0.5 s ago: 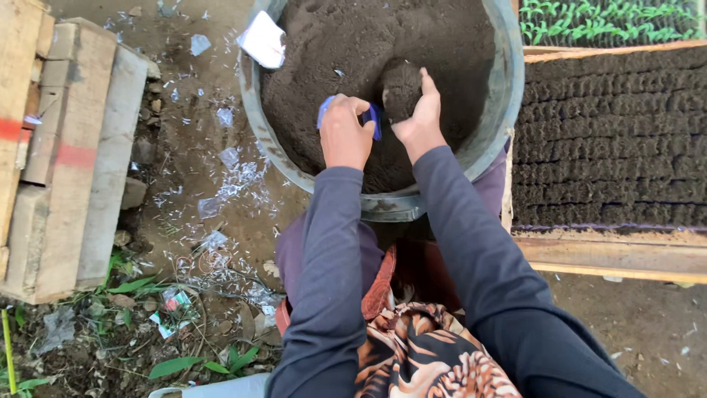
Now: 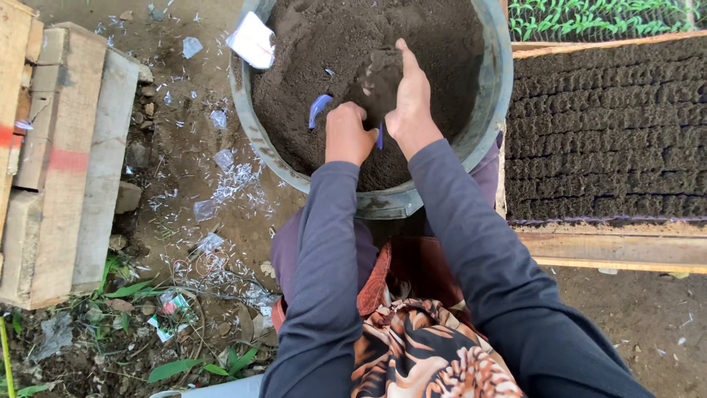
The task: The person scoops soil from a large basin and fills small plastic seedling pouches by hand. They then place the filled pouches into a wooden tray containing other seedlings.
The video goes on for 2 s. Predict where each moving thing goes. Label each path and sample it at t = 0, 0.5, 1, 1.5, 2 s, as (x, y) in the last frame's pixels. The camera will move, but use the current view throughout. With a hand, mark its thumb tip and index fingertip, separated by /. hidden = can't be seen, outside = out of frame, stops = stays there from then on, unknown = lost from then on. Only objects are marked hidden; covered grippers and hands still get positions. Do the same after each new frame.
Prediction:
small purple plastic seedling pouch: (376, 132) (375, 128) (380, 120) (402, 116) (686, 165)
left hand: (374, 133)/(354, 134) (370, 125)/(366, 110) (372, 129)/(368, 95) (409, 136)/(403, 116) (394, 129)/(394, 110)
right hand: (403, 47)/(393, 42) (376, 106)/(370, 107) (396, 120)/(389, 116) (425, 124)/(420, 115) (697, 174)/(703, 174)

